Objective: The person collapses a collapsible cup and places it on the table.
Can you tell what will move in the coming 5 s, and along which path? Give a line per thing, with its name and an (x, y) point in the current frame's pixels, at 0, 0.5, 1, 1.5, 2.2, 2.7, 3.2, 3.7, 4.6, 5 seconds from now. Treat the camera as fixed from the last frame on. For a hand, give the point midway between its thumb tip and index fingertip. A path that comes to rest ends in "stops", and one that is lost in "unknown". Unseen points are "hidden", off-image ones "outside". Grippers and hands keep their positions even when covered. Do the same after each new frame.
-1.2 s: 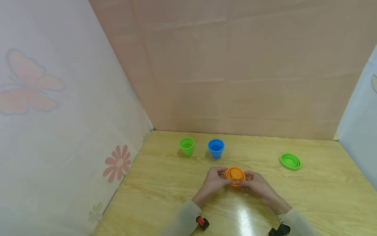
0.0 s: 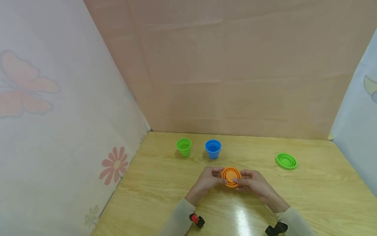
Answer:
orange collapsible cup: (232, 177) (232, 178) (233, 179) (234, 180) (230, 176) (232, 176) (235, 173) (238, 174) (247, 169) (248, 163)
left hand: (231, 178) (232, 177) (232, 178) (233, 179) (228, 176) (229, 176) (230, 174) (235, 173) (243, 168) (244, 162)
right hand: (238, 180) (238, 180) (240, 181) (240, 182) (240, 177) (238, 178) (244, 177) (247, 177) (258, 170) (259, 164)

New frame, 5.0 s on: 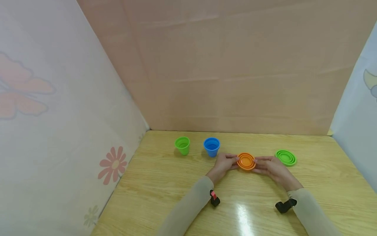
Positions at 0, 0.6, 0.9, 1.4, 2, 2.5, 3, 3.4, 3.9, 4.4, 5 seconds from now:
left hand: (243, 159) (244, 155) (243, 155) (242, 154) (241, 159) (232, 168) (214, 160) (208, 154) (212, 148) (214, 147) (215, 150)
right hand: (258, 162) (259, 157) (258, 157) (257, 157) (258, 156) (253, 150) (237, 152) (227, 149) (222, 146) (219, 149) (219, 152)

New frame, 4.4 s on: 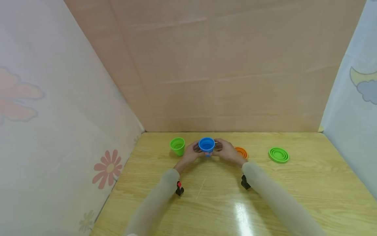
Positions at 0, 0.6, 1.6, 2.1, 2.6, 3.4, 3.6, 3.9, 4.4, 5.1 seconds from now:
blue collapsible cup: (207, 146) (208, 149) (222, 164) (225, 167) (224, 170) (223, 178) stops
left hand: (209, 147) (210, 150) (222, 166) (226, 169) (225, 171) (224, 175) stops
right hand: (214, 148) (214, 151) (229, 167) (232, 171) (232, 172) (232, 172) (232, 172) (233, 172) (234, 175) (234, 177)

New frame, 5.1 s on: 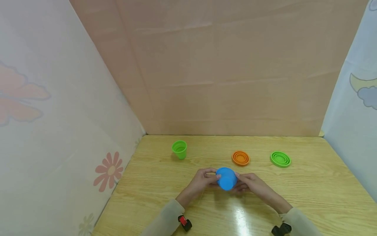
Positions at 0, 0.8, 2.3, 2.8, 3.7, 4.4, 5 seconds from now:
blue collapsible cup: (227, 179) (229, 181) (229, 185) (231, 185) (231, 186) (230, 183) (232, 182)
left hand: (225, 178) (226, 181) (229, 182) (229, 183) (228, 185) (229, 181) (230, 183)
right hand: (237, 180) (239, 180) (238, 185) (240, 186) (239, 186) (236, 188) (239, 185)

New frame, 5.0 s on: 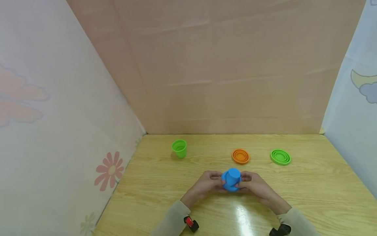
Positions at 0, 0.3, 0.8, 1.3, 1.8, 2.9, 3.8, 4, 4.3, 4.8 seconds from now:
right hand: (239, 183) (236, 184) (234, 184) (235, 186) (237, 182) (236, 181) (231, 181) (231, 181) stops

